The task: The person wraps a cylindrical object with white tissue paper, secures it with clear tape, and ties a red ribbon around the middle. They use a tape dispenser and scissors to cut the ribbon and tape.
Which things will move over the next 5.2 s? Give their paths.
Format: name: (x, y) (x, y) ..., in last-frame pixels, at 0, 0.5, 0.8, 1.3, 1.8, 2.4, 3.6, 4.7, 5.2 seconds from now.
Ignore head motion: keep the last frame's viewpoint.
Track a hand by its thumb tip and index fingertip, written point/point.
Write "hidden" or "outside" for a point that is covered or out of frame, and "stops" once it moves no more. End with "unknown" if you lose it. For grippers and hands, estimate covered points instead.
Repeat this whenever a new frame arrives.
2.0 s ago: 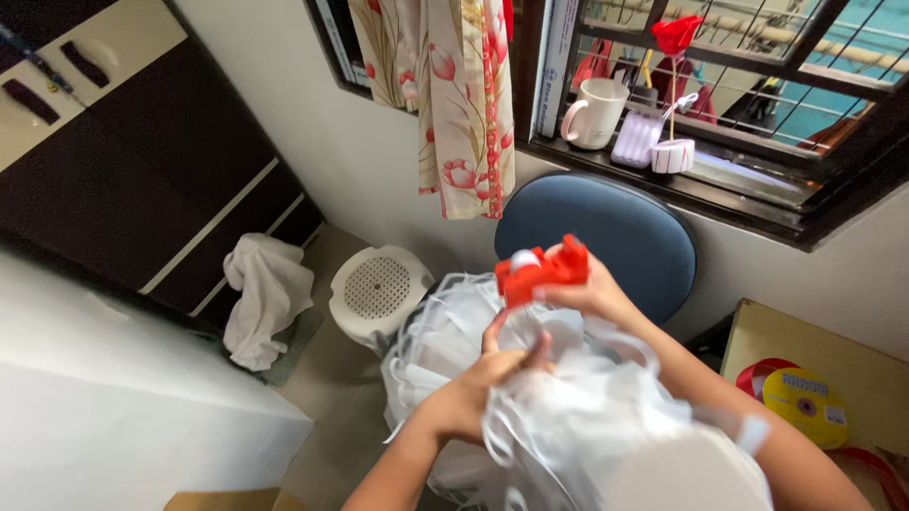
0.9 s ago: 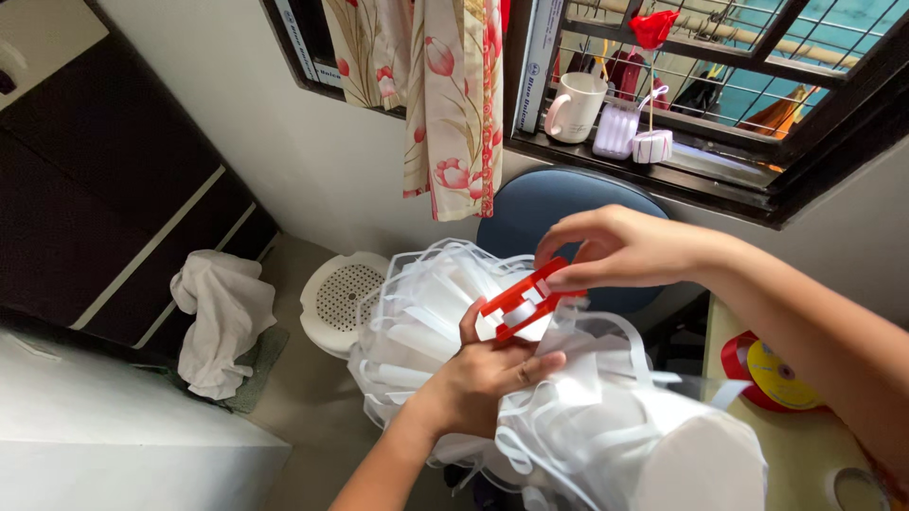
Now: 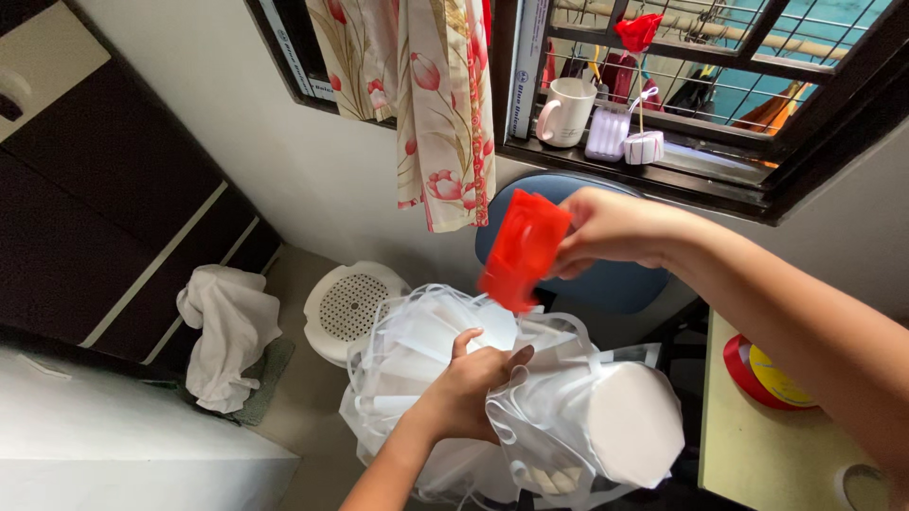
white paper-wrapped bouquet: (504, 397) (562, 424) (587, 434) (575, 418) (588, 435) (510, 326) (512, 316) (527, 286) (527, 286)
red tape dispenser: (523, 250) (615, 295) (586, 268) (629, 303) (642, 247) (665, 247) (636, 343) (583, 419) (635, 411)
left hand: (503, 450)/(531, 352) (553, 489)/(609, 393) (564, 492)/(636, 403) (558, 473)/(605, 379) (565, 498)/(638, 415) (491, 324)/(508, 266) (480, 323)/(452, 263) (604, 447)/(632, 391) (675, 431)/(703, 396)
right hand: (546, 261)/(545, 266) (614, 261)/(631, 256) (631, 271)/(644, 259) (676, 294)/(691, 289) (683, 257)/(703, 260) (684, 232)/(702, 236) (677, 331)/(692, 338) (660, 438)/(675, 440) (806, 451)/(824, 456)

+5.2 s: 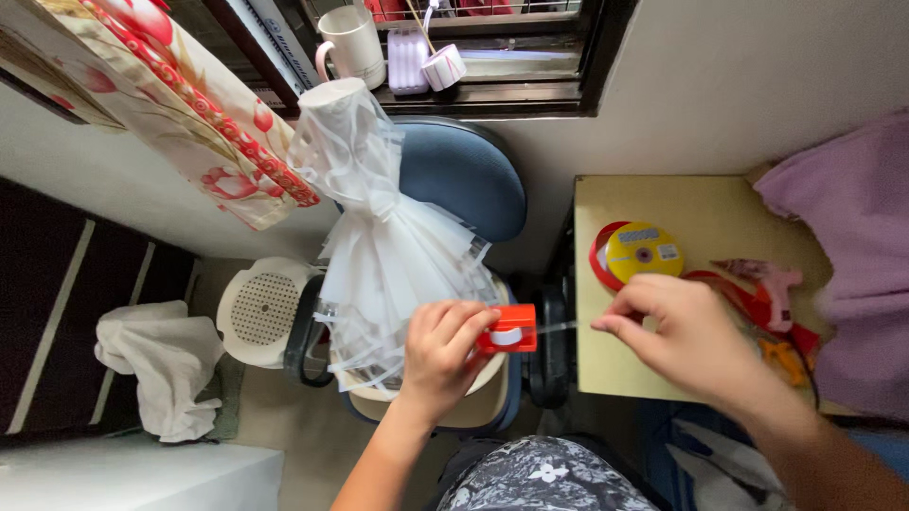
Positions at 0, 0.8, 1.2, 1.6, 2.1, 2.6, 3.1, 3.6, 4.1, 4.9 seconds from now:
white paper-wrapped bouquet: (386, 241) (386, 241) (386, 241) (386, 241) (386, 241) (386, 241) (386, 241) (400, 250) (399, 244) (405, 252)
red tape dispenser: (506, 329) (606, 328) (563, 307) (596, 341) (644, 261) (683, 200) stops
strip of clear tape: (562, 326) (636, 303) (663, 295) (686, 288) (710, 281) (594, 264) (402, 263) (389, 221) hidden hidden
left hand: (493, 348)/(489, 311) (620, 351)/(582, 280) (585, 325)/(559, 283) (601, 370)/(580, 310) (643, 268)/(639, 225) (586, 275)/(584, 263) (392, 270)/(391, 260) (374, 227)/(373, 223) (373, 216)/(350, 223) (372, 229)/(366, 211)
right hand: (601, 324)/(621, 322) (655, 278)/(641, 293) (672, 307)/(687, 311) (678, 301)/(685, 302) (741, 263)/(730, 259) (606, 261)/(612, 252) (416, 261)/(417, 258) (406, 218)/(408, 213) (396, 211)/(414, 207) (413, 210)/(415, 211)

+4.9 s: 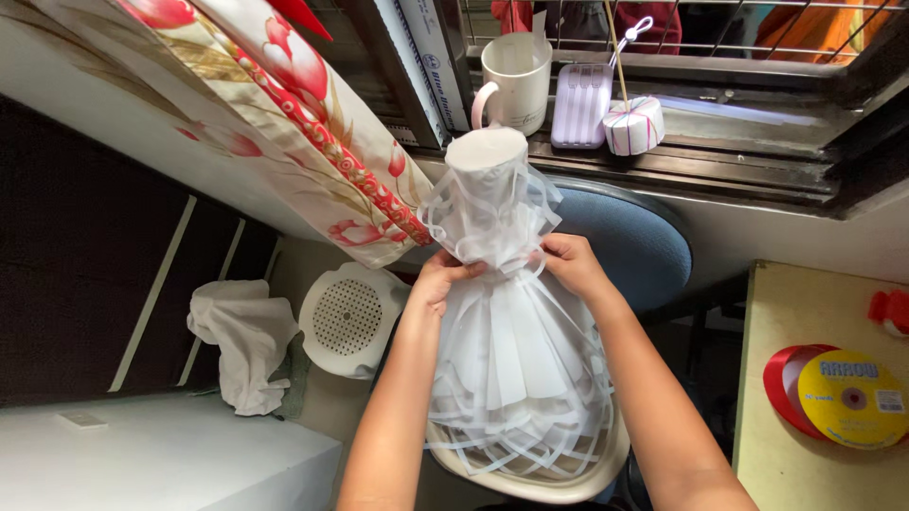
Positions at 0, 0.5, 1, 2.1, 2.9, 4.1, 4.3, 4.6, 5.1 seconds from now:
white paper-wrapped bouquet: (508, 298) (501, 297) (504, 311) (553, 443) (544, 425) (508, 449) (503, 460) (506, 470) (514, 455)
left hand: (481, 273)/(474, 245) (471, 291)/(464, 245) (494, 308)/(472, 243) (546, 486)/(540, 409) (546, 439)/(522, 395) (492, 486)/(470, 409) (484, 501)/(463, 437) (491, 507)/(473, 462) (500, 504)/(473, 424)
right hand: (531, 257)/(532, 257) (521, 284)/(527, 238) (503, 304)/(502, 263) (616, 498)/(581, 397) (577, 433)/(547, 369) (521, 482)/(518, 410) (515, 495)/(510, 417) (508, 499)/(499, 412) (525, 505)/(520, 406)

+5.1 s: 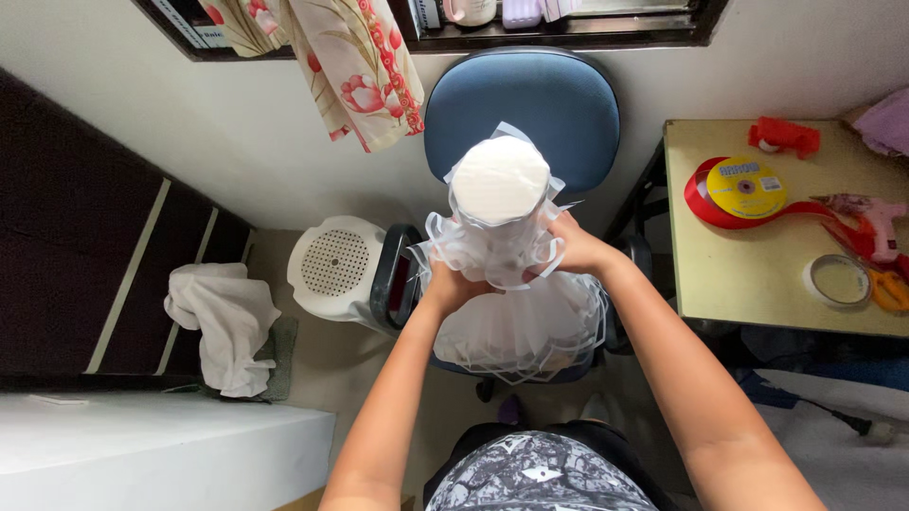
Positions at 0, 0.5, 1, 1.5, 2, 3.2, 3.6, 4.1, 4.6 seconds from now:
red ribbon spool with yellow label: (743, 189) (743, 189) (743, 189) (733, 199) (758, 171) (637, 136) (634, 147) (683, 271) (855, 279)
left hand: (506, 291)/(476, 229) (502, 342)/(486, 314) (693, 325)/(691, 317) (694, 207)/(673, 208) (671, 290)/(654, 263) (421, 156)/(427, 153) (482, 129)/(498, 171) (441, 351)/(445, 353) (711, 348)/(696, 335)
right hand: (526, 282)/(510, 208) (603, 276)/(618, 232) (816, 260)/(821, 245) (743, 190)/(770, 176) (770, 176)/(757, 136) (618, 170)/(606, 152) (630, 179)/(620, 165) (701, 285)/(661, 230) (883, 308)/(844, 257)

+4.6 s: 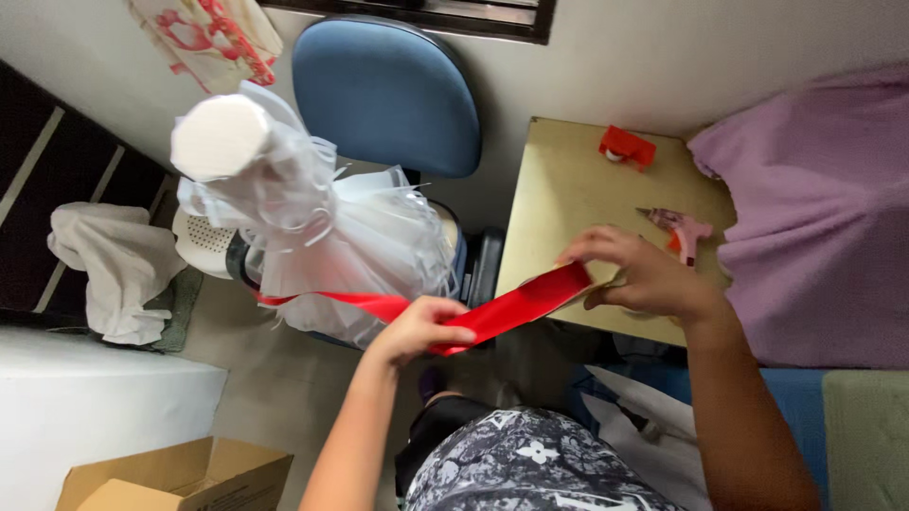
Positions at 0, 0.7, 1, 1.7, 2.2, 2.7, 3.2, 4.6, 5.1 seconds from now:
red ribbon spool with yellow label: (571, 284) (579, 231) (603, 272) (601, 210) (580, 215) (589, 256) (588, 190) stops
orange-handled scissors: (680, 285) (680, 285) (680, 285) (680, 285) (680, 285) (680, 285) (680, 285) (677, 292) (671, 309)
left hand: (471, 337)/(472, 324) (634, 420)/(634, 408) (476, 305)/(476, 307) (440, 314)/(434, 318) (519, 254)/(511, 218) (497, 263)/(496, 258) (481, 285)/(478, 280) (538, 236)/(530, 236) (538, 244)/(529, 240)
right hand: (580, 311)/(554, 264) (563, 248)/(598, 215) (587, 288)/(588, 241) (559, 224)/(547, 214) (639, 276)/(645, 256) (589, 246)/(595, 217) (570, 212)/(565, 187) (679, 313)/(691, 307) (668, 300)/(657, 321)

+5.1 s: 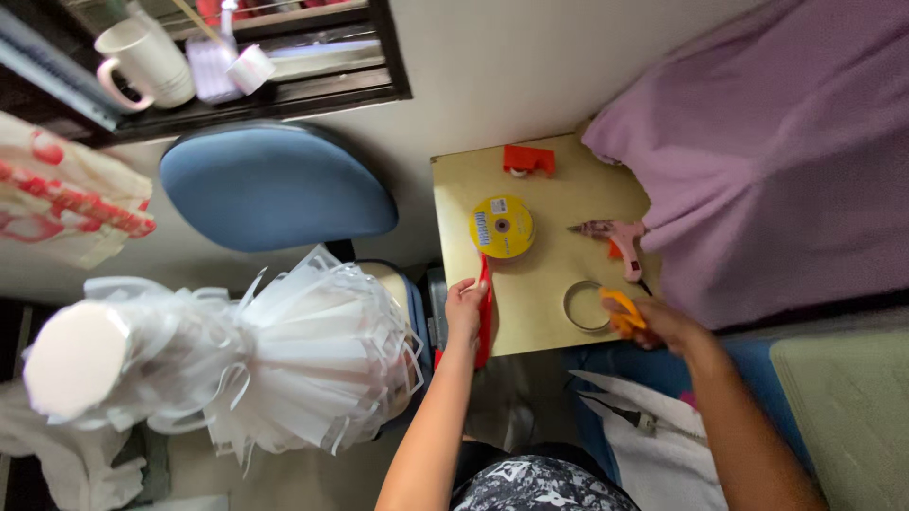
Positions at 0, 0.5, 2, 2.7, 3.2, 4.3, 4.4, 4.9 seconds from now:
orange-handled scissors: (622, 312) (529, 278) (532, 284) (542, 185) stops
white tape roll: (588, 307) (588, 307) (588, 307) (588, 307) (535, 347) outside outside outside
cut length of red ribbon: hidden hidden (486, 327) (496, 386) (484, 435) outside outside outside
left hand: (483, 282)/(474, 278) (491, 296)/(463, 289) (494, 303)/(464, 301) (530, 407)/(549, 376) (518, 451)/(507, 417) outside outside outside
right hand: (617, 303)/(616, 325) (521, 280)/(552, 292) (528, 295)/(544, 299) (573, 274)/(587, 275) (555, 359)/(549, 347) outside outside outside

